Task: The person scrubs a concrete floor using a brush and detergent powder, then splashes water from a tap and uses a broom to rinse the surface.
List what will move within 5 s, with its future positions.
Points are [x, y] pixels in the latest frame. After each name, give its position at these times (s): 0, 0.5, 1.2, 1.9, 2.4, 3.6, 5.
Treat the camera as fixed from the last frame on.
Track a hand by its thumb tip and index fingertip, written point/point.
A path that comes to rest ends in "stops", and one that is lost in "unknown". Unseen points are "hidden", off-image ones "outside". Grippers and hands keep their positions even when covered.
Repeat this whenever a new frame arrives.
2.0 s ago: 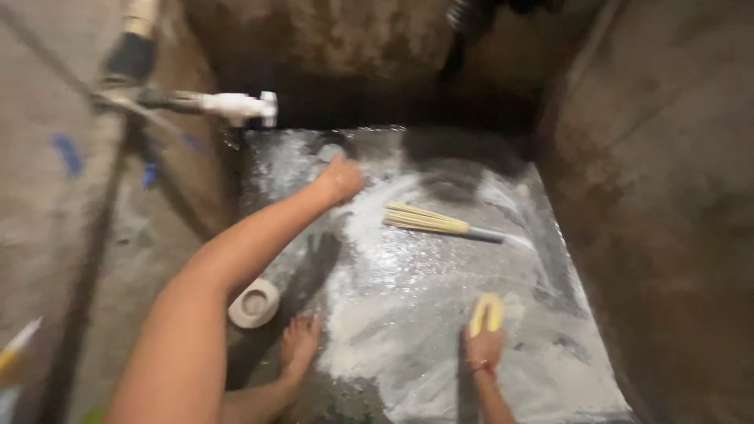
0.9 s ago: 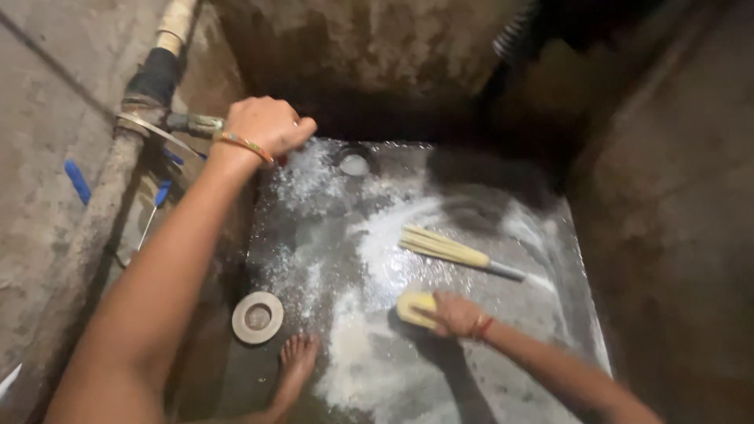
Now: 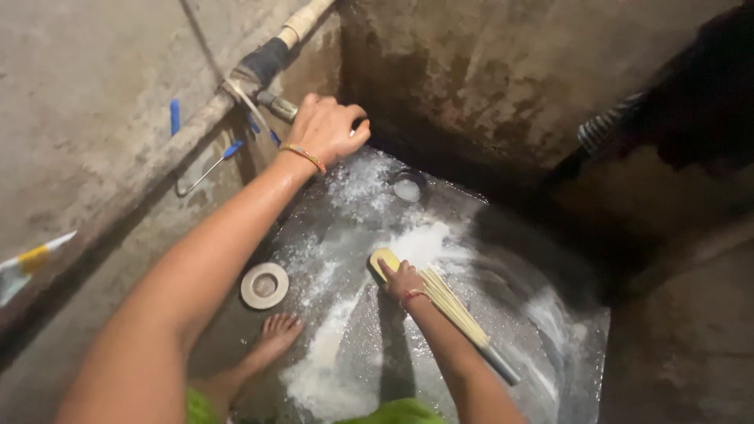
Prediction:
yellow scrub brush: [388, 267] [388, 263] [374, 269] [354, 281] [361, 284] [384, 252] [456, 383]
round beige drain strainer: [264, 285] [264, 285] [264, 285] [264, 285] [264, 285] [264, 284] [289, 266]
left hand: [364, 126]/[358, 122] [356, 122]/[343, 85] [302, 228]/[284, 187] outside outside [269, 292]/[265, 284] [264, 404]/[270, 395]
right hand: [385, 284]/[378, 260] [393, 280]/[379, 261] [383, 291]/[357, 279] [360, 303]/[334, 294] [368, 303]/[339, 298] [391, 280]/[361, 260] [474, 383]/[446, 346]

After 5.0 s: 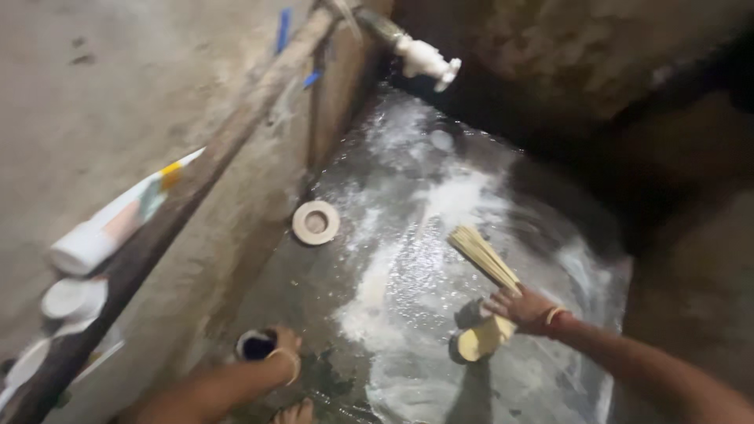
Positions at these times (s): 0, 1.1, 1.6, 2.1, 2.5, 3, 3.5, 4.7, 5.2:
blue-bristled scrub brush: [257, 345] [524, 328] stops
round beige drain strainer: [316, 221] [316, 221] [316, 221] [316, 221] [316, 221] [316, 221] [316, 221] [348, 178] [339, 174]
small plastic bag of detergent powder: hidden outside outside outside [495, 350] [439, 212] [397, 231] [302, 285] [305, 270]
left hand: [300, 356]/[304, 348] [495, 338]/[474, 316] [482, 307]/[468, 297] [516, 331]/[509, 316] [535, 270]/[533, 242] [442, 190]/[432, 195] [316, 225]/[297, 230] [333, 184]/[330, 187] [324, 183]/[320, 185]
right hand: [515, 335]/[485, 301] outside outside outside [531, 253]/[535, 244] [462, 182]/[427, 187] [387, 236]/[392, 225] [298, 279]/[301, 270] [305, 251]/[300, 253]

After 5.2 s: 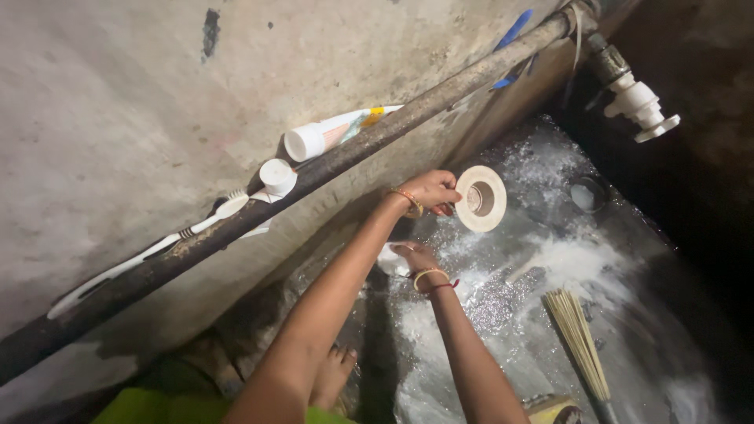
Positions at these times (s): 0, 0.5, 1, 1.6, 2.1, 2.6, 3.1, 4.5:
round beige drain strainer: [479, 198] [484, 190] [496, 173] [499, 185] [503, 190] [509, 189] [454, 217] [394, 292]
small plastic bag of detergent powder: [392, 260] [440, 231] [434, 270] [426, 326] [435, 346] [455, 295] [497, 267] [681, 109]
left hand: [461, 198]/[455, 198] [462, 191]/[457, 192] [470, 181]/[471, 180] [477, 191]/[476, 191] [481, 193]/[480, 193] [483, 195]/[483, 194] [438, 221]/[437, 219] [438, 243]/[429, 242]
right hand: [401, 245]/[395, 244] [445, 234]/[447, 220] [491, 199]/[488, 195] [420, 324]/[417, 323] [432, 340]/[431, 336] [461, 285]/[459, 281] [508, 261]/[509, 260] [711, 96]/[714, 95]

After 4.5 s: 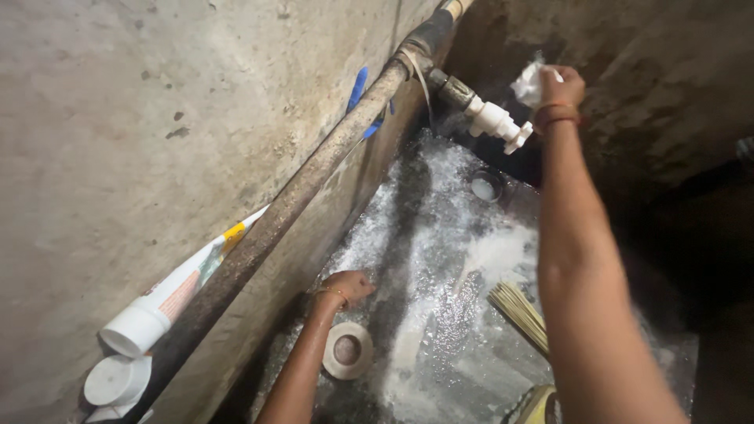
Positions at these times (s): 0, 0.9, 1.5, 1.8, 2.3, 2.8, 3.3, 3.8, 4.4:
small plastic bag of detergent powder: [530, 85] [591, 214] [594, 276] [621, 322] [596, 379] [608, 394] [616, 372] [610, 365] [606, 361]
left hand: [373, 289]/[365, 290] [420, 304]/[410, 293] [469, 316]/[460, 305] [497, 325]/[486, 315] [559, 345]/[547, 336] [608, 361]/[604, 352] [632, 367]/[629, 357] [638, 361]/[639, 351] [613, 336]/[610, 326]
right hand: [548, 68]/[550, 66] [605, 209]/[605, 204] [611, 269]/[612, 266] [625, 320]/[625, 315] [609, 385]/[610, 379] [620, 403]/[628, 400] [633, 384]/[645, 367] [624, 370]/[621, 364] [634, 364]/[640, 362]

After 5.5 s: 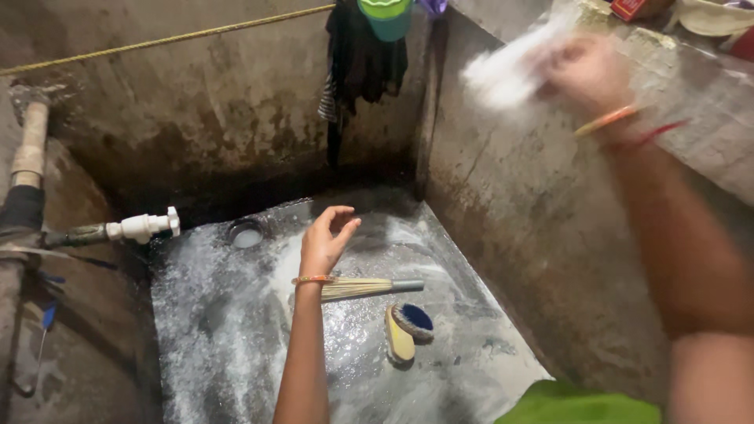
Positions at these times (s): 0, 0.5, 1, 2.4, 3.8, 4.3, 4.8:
straw hand broom with grey handle: [368, 287] [368, 287] [368, 287] [349, 272] [223, 270] [217, 272] [225, 309]
left hand: [359, 222]/[351, 211] [369, 237]/[361, 229] [335, 264]/[327, 258] [82, 193]/[81, 214] [77, 196]/[81, 215] [75, 197]/[80, 213] [75, 198]/[74, 206]

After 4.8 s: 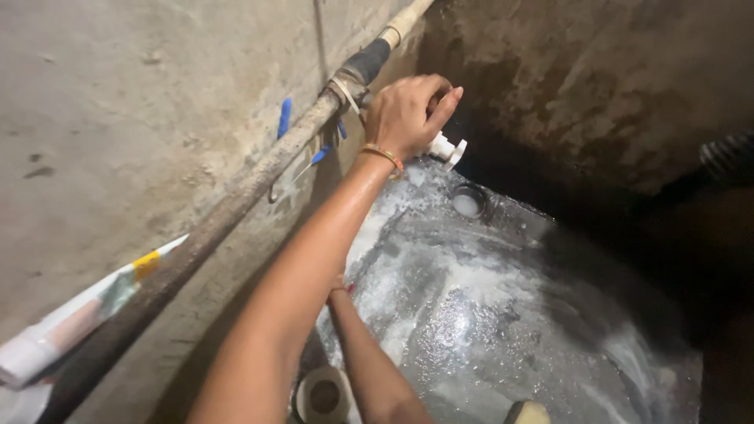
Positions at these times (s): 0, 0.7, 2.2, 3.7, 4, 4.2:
straw hand broom with grey handle: [412, 245] [377, 300] [381, 280] [400, 330] outside [453, 365]
round beige drain strainer: [324, 396] [324, 396] hidden [346, 272] [376, 268] [386, 275]
left hand: [457, 91]/[444, 95] [328, 294]/[313, 273] [362, 320]/[352, 296] [339, 261]/[336, 256] [366, 256]/[365, 254] [376, 261]/[376, 261]
right hand: [310, 240]/[318, 227] [397, 323]/[387, 301] [395, 309]/[395, 286] [414, 370]/[426, 372] outside [474, 397]/[490, 394]

